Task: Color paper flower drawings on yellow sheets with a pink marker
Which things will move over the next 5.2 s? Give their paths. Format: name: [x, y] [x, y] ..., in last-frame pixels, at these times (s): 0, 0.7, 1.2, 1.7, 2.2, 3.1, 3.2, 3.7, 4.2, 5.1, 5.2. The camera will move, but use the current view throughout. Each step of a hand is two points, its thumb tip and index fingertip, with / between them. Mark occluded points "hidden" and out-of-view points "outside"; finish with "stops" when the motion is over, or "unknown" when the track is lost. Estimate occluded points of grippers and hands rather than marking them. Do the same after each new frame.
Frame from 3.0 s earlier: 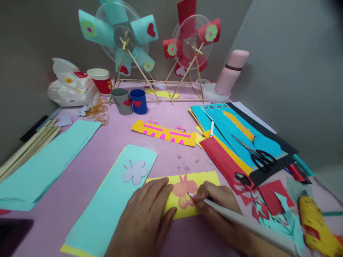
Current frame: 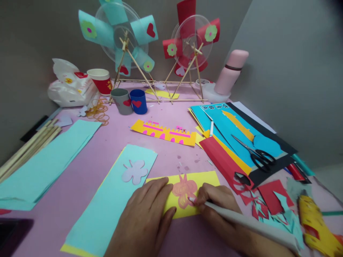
white marker with pink tip: [242, 220] [240, 221] [240, 220] [239, 218] [242, 217] [239, 219] [239, 221] [235, 222] [237, 223] [240, 219] [241, 218]
right hand: [202, 203]/[204, 213] [202, 202]/[198, 210] [202, 202]/[200, 210] [203, 204]/[200, 210] [203, 199]/[202, 207] [200, 209]/[202, 217] [201, 208]/[202, 217] [200, 207]/[199, 218] [202, 209]/[198, 217] [202, 209]/[198, 215] [203, 207]/[199, 213]

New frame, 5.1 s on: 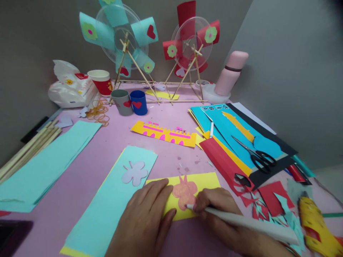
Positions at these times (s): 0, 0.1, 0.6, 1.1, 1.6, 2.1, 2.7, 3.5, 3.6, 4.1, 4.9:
white marker with pink tip: [241, 221] [241, 220] [242, 218] [233, 220] [234, 219] [226, 221] [232, 217] [243, 218] [250, 217] [249, 218] [249, 199]
right hand: [203, 211]/[199, 216] [204, 209]/[200, 214] [202, 206]/[199, 211] [198, 200]/[192, 206] [197, 202]/[192, 208] [194, 202]/[188, 208] [198, 194]/[194, 200] [206, 203]/[204, 211] [208, 202]/[206, 211] [207, 205]/[207, 215] [211, 183]/[212, 187]

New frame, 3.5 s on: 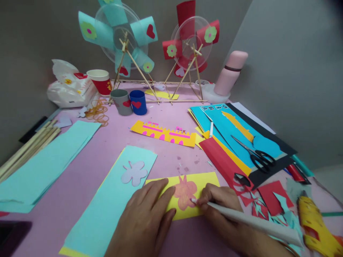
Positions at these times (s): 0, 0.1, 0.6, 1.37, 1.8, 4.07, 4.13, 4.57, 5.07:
white marker with pink tip: [243, 218] [249, 217] [249, 218] [249, 198] [230, 202] [207, 226] [208, 224] [232, 217] [228, 201]
yellow sheet with pink flower drawing: [182, 196] [182, 196] [182, 196] [183, 195] [182, 197] [157, 233] [161, 229] [181, 218] [181, 200]
right hand: [206, 203]/[204, 211] [207, 202]/[206, 210] [206, 205]/[207, 215] [211, 182]/[212, 187] [210, 171]/[204, 169] [184, 202]/[181, 199] [186, 200]/[184, 197] [209, 185]/[206, 181] [209, 174]/[207, 173]

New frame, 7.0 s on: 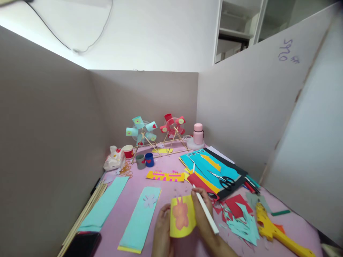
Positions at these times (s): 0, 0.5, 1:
white marker with pink tip: [205, 209] [208, 201] [208, 199]
yellow sheet with pink flower drawing: [181, 216] [181, 204] [182, 203]
left hand: [165, 208]/[166, 204] [157, 203]/[156, 203] [160, 209]/[157, 203]
right hand: [192, 193]/[192, 194] [200, 185]/[198, 185] [204, 184]/[203, 182]

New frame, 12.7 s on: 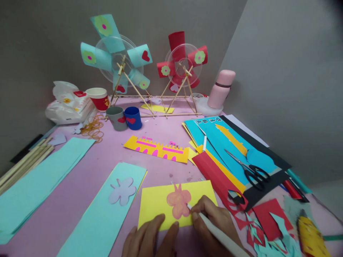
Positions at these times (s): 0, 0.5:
white marker with pink tip: [221, 236] [247, 229]
right hand: [195, 213]/[195, 223] [209, 199]/[210, 207]

